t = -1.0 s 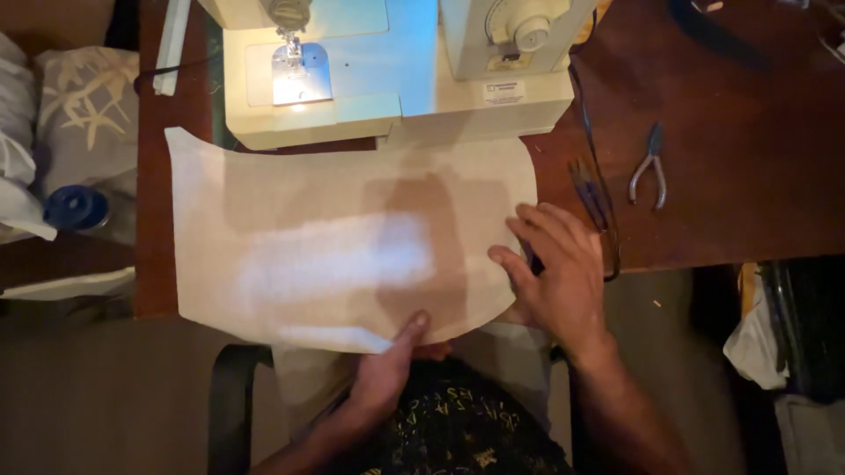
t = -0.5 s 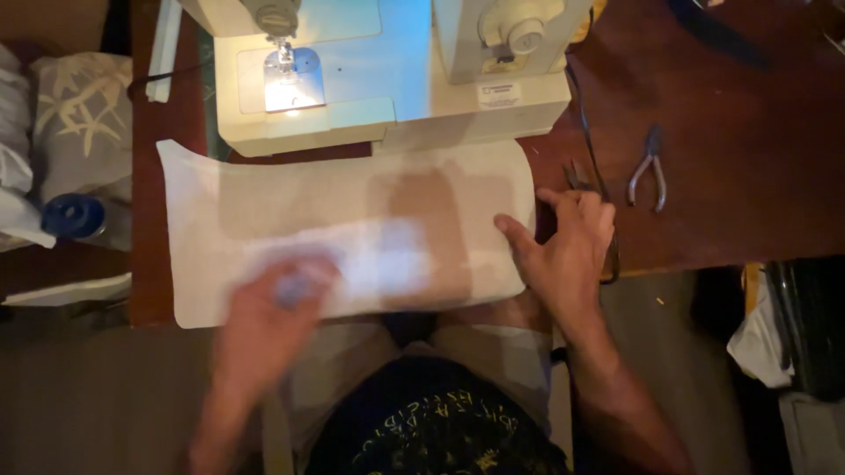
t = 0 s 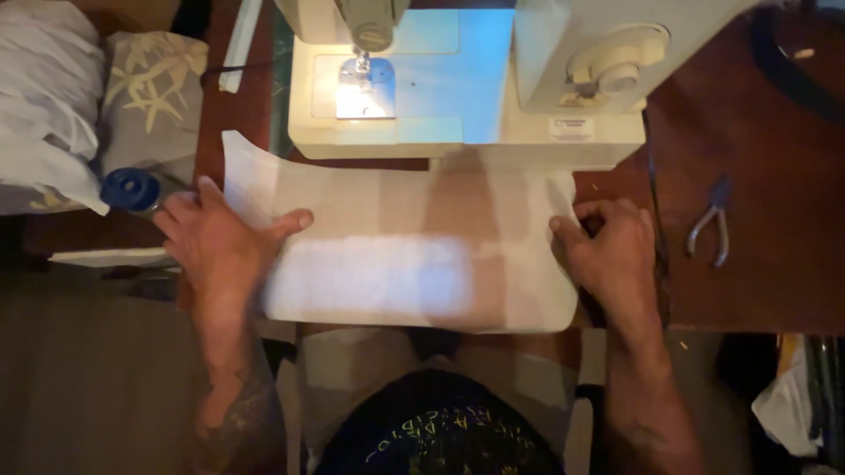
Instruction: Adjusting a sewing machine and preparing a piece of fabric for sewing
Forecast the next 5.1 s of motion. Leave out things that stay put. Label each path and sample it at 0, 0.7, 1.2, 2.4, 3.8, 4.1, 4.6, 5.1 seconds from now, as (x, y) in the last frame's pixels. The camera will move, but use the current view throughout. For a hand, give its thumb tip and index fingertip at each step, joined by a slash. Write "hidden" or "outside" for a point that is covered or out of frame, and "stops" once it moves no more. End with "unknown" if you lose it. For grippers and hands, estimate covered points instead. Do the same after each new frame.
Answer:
white curved fabric piece: (403, 245) (306, 214) (229, 170) (240, 170) (232, 160) (232, 163) (231, 165) (224, 163)
left hand: (309, 212)/(200, 179) (149, 183)/(92, 160) (95, 75)/(14, 22) (293, 68)/(281, 68) (295, 73)/(284, 52) (338, 93)/(336, 61) (342, 94)/(338, 57) (333, 133)/(342, 84)
right hand: (559, 221)/(574, 220) (496, 189)/(529, 150) (385, 156)/(398, 122) (349, 135)/(364, 98) (357, 137)/(368, 103) (364, 143)/(374, 104) (363, 141)/(373, 105) (364, 131)/(368, 99)

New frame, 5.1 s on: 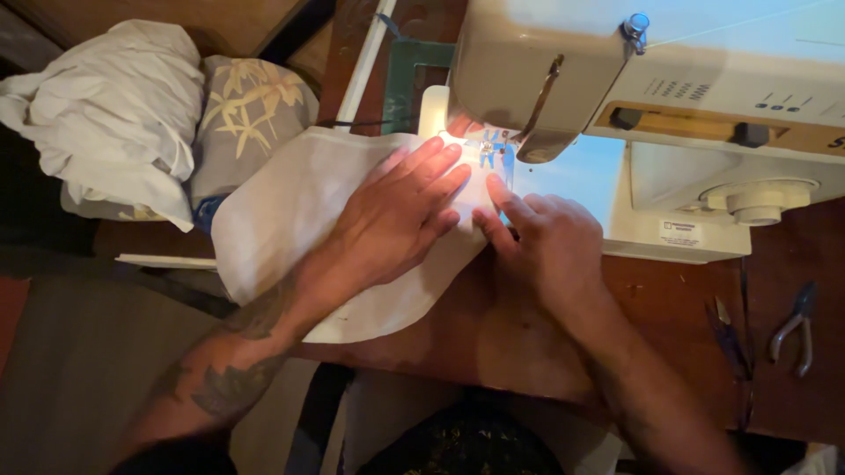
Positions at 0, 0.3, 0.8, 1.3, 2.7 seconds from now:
right hand: (483, 213)/(491, 183) (543, 160)/(554, 195) (539, 146)/(545, 168) (541, 164)/(533, 162) (490, 231)/(476, 214)

